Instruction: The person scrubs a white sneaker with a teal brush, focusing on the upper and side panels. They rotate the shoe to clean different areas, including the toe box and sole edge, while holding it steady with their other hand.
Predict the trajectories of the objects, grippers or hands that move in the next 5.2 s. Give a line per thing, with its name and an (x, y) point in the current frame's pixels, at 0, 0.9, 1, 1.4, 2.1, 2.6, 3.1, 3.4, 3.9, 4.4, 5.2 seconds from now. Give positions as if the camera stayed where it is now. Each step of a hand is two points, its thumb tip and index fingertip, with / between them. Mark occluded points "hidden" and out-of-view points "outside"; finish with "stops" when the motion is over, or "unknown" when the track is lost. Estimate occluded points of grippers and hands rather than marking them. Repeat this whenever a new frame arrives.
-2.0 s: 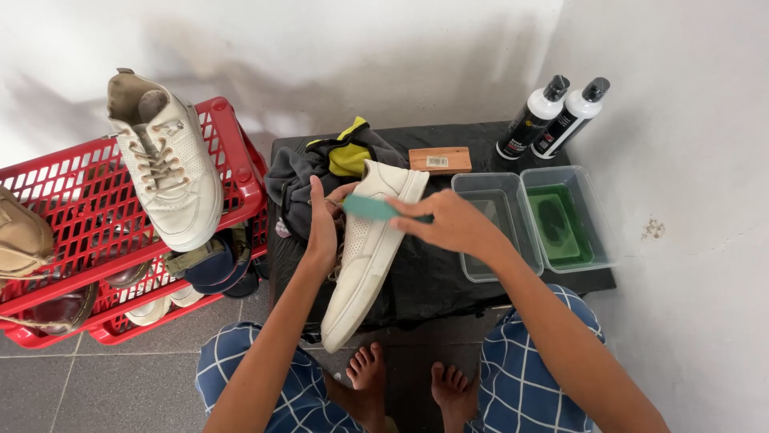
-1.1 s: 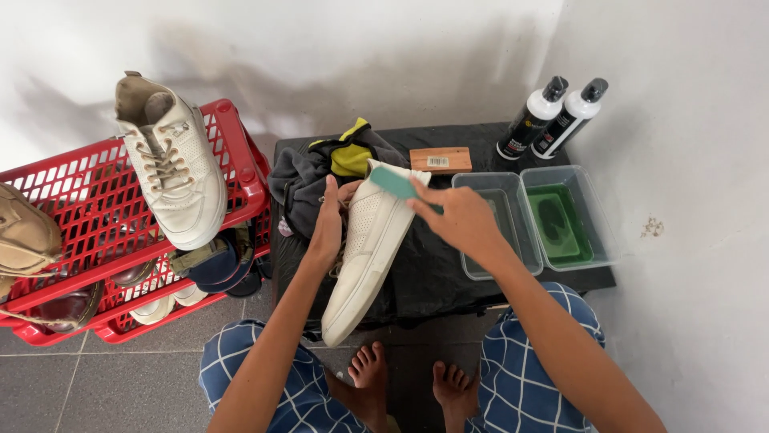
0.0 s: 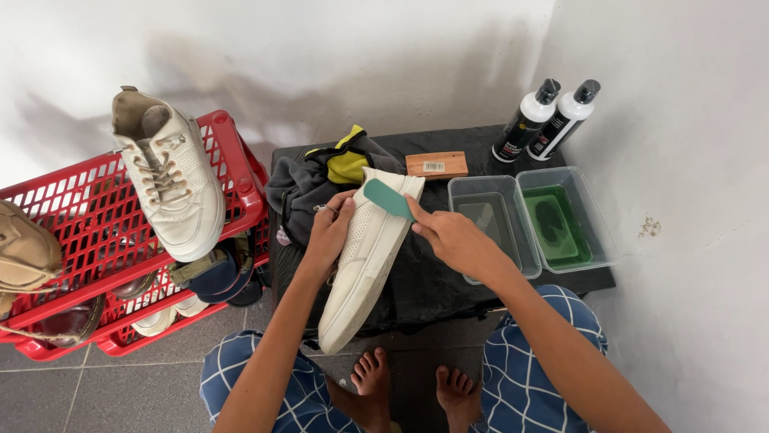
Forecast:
teal brush: (404, 208) (402, 218) (402, 225) (401, 209) (406, 207) (391, 227) (401, 208) (394, 223) (399, 206) stops
right hand: (417, 223)/(405, 193) (420, 236)/(405, 203) (421, 243)/(404, 214) (417, 228)/(399, 197) (420, 223)/(403, 195) (408, 236)/(389, 211) (418, 225)/(402, 195) (414, 238)/(395, 212) (413, 221)/(399, 196) (411, 230)/(403, 199) (411, 230)/(397, 198)

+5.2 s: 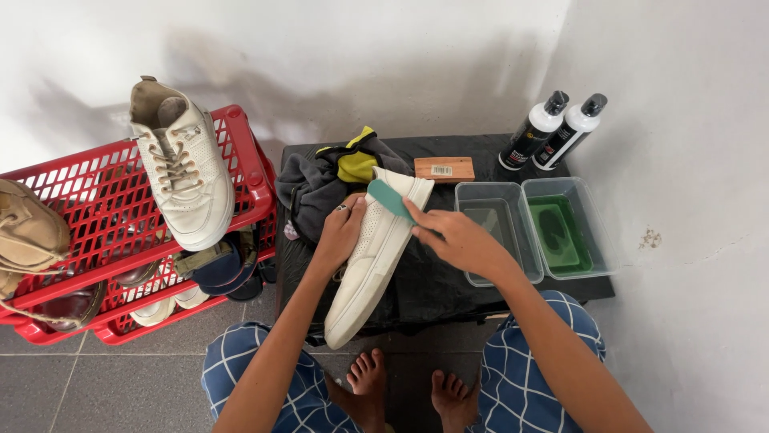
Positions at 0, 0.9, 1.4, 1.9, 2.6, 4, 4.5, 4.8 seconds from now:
teal brush: (405, 209) (417, 202) (418, 198) (404, 192) (414, 199) (405, 202) (397, 226) (400, 215)
right hand: (416, 229)/(404, 197) (428, 215)/(415, 191) (426, 211)/(419, 185) (412, 204)/(403, 182) (423, 211)/(412, 193) (418, 220)/(404, 187) (409, 241)/(394, 213) (411, 231)/(398, 203)

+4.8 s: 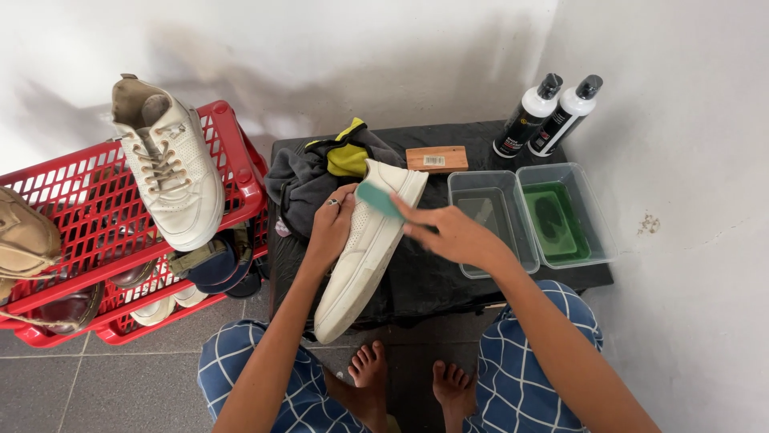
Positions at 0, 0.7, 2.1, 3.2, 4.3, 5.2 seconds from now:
teal brush: (394, 209) (388, 216) (403, 187) (409, 192) (404, 209) (405, 215)
left hand: (350, 194)/(362, 185) (349, 196)/(362, 186) (352, 195)/(360, 183) (352, 194)/(363, 179) (353, 192)/(361, 174) (375, 212)/(366, 187)
right hand: (405, 226)/(392, 197) (404, 231)/(388, 208) (412, 200)/(402, 179) (416, 207)/(403, 188) (426, 239)/(401, 203) (430, 247)/(402, 213)

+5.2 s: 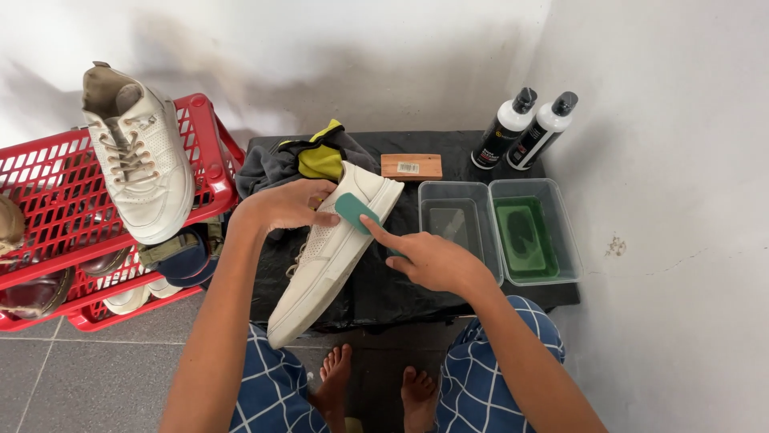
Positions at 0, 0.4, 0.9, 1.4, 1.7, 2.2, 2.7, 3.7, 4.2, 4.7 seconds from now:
teal brush: (369, 224) (372, 229) (371, 225) (376, 217) (372, 212) (370, 204) (369, 218) (378, 206) (377, 209) (378, 213)
left hand: (341, 218)/(337, 191) (341, 217)/(339, 196) (341, 221)/(341, 204) (344, 217)/(340, 197) (348, 215)/(343, 192) (351, 218)/(343, 190) (346, 221)/(343, 194) (351, 228)/(345, 188) (352, 224)/(347, 182) (354, 238)/(348, 187)
right hand: (392, 257)/(367, 221) (400, 260)/(372, 227) (394, 249)/(367, 215) (388, 239)/(373, 196) (386, 239)/(373, 196) (382, 229)/(369, 190) (385, 248)/(369, 210) (386, 225)/(379, 200) (384, 231)/(379, 207) (384, 234)/(375, 209)

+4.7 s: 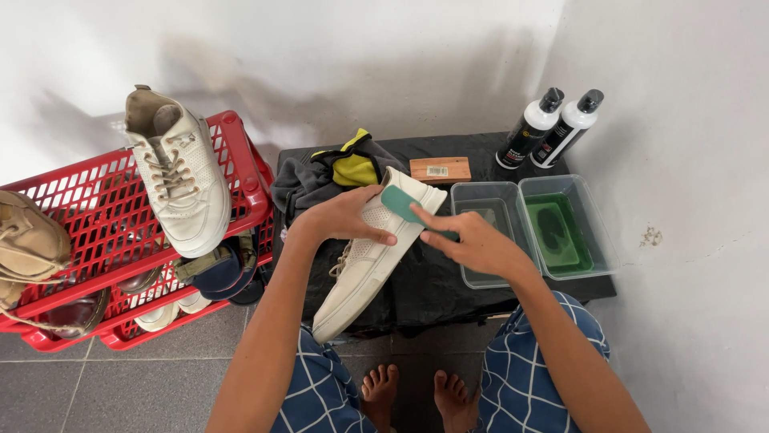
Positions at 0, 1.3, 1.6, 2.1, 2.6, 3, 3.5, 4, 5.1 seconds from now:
teal brush: (418, 214) (407, 225) (408, 229) (417, 216) (413, 242) (419, 225) (411, 229) (411, 219) (413, 222)
left hand: (396, 240)/(382, 191) (400, 244)/(378, 189) (397, 244)/(378, 188) (395, 243)/(374, 190) (392, 252)/(376, 189) stops
right hand: (427, 235)/(414, 211) (420, 238)/(404, 213) (423, 242)/(407, 218) (427, 234)/(413, 208) (417, 258)/(390, 233) (430, 245)/(413, 263) (421, 234)/(422, 253) (415, 223)/(424, 247) (417, 224)/(429, 246)

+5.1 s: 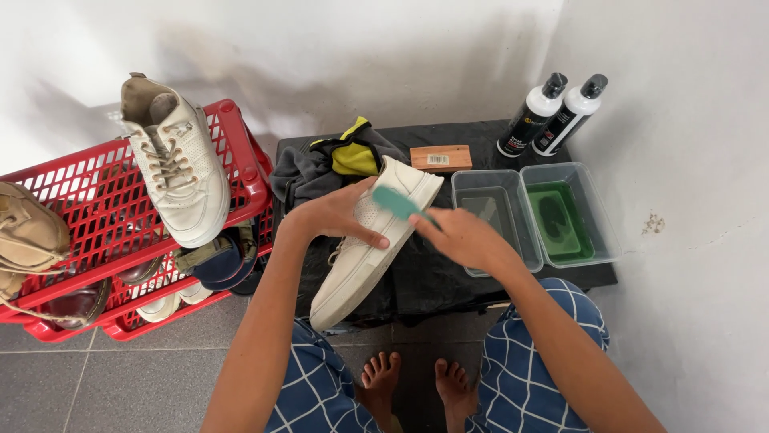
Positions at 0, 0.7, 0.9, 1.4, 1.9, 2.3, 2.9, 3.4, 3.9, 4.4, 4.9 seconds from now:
teal brush: (412, 213) (412, 217) (405, 227) (417, 204) (410, 211) (408, 217) (416, 199) (405, 204) (414, 203) (417, 209) (424, 204)
right hand: (415, 214)/(429, 237) (412, 220)/(426, 241) (409, 227)/(415, 247) (416, 206)/(434, 231) (408, 213)/(423, 241) (408, 217)/(425, 244) (414, 201)/(428, 230) (405, 203)/(427, 236) (412, 208)/(440, 237) (416, 214)/(414, 199) (425, 213)/(422, 200)

